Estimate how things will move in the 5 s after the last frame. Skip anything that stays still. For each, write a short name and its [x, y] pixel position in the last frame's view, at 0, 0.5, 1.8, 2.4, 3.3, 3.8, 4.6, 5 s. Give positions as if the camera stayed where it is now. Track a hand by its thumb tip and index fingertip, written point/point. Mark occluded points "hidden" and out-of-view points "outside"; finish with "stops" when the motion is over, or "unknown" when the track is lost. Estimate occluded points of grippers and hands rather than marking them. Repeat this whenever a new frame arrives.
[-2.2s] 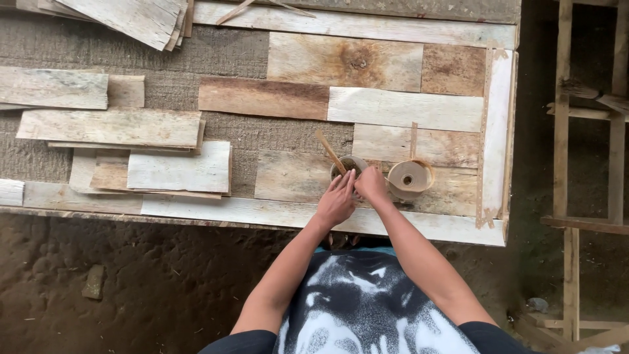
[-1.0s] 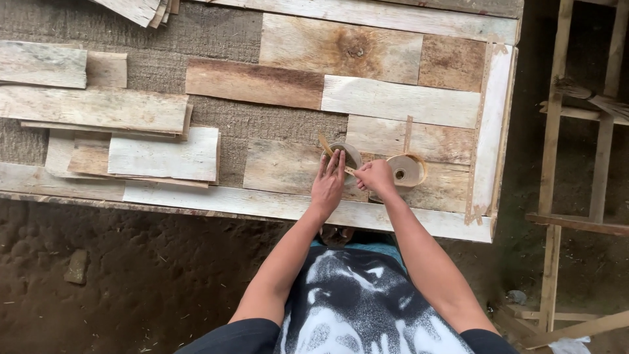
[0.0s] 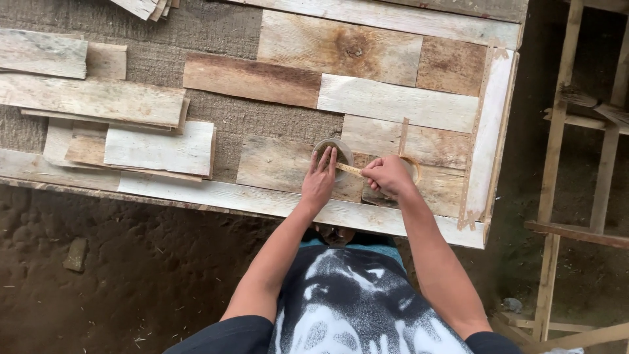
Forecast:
strip of brown perforated paper tape: [344, 167] [358, 160] [367, 97] [381, 86] [384, 84] [397, 70] [419, 60] [418, 62]
left hand: [327, 177]/[334, 150] [332, 187]/[337, 151] [330, 74]/[324, 71] [348, 60]/[337, 52] [351, 61]/[337, 51] [375, 43]/[361, 27] [423, 30]/[419, 11] [423, 34]/[419, 16]
right hand: [361, 173]/[364, 175] [372, 164]/[372, 165] [406, 121]/[406, 122] [416, 106]/[414, 109] [414, 103]/[417, 107] [422, 97]/[425, 101] [416, 93]/[415, 94] [416, 92]/[416, 94]

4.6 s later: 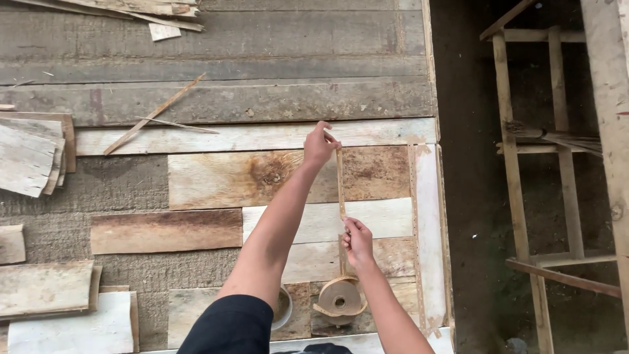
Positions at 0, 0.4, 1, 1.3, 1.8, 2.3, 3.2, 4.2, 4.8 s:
left hand: [340, 148]/[332, 130] [342, 148]/[334, 132] [341, 146]/[332, 131] [342, 146]/[335, 139] [341, 153]/[341, 147] [333, 163]/[343, 144] [328, 172]/[344, 152] [334, 184]/[345, 168] [335, 196]/[345, 180]

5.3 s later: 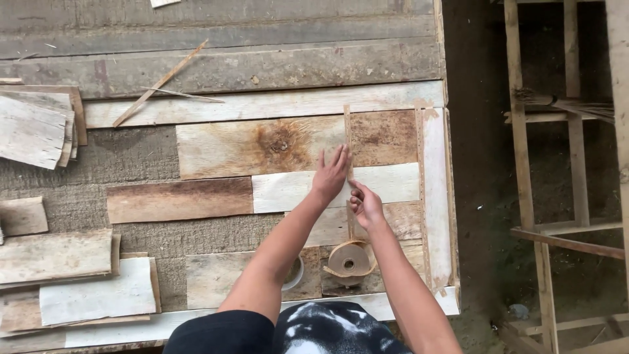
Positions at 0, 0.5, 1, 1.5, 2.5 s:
left hand: [340, 172]/[352, 155] [339, 186]/[351, 168] [340, 195]/[352, 176] stops
right hand: [354, 182]/[350, 180] [364, 190]/[361, 186] [360, 182]/[347, 165] [353, 155]/[345, 138] [353, 123]/[343, 108]

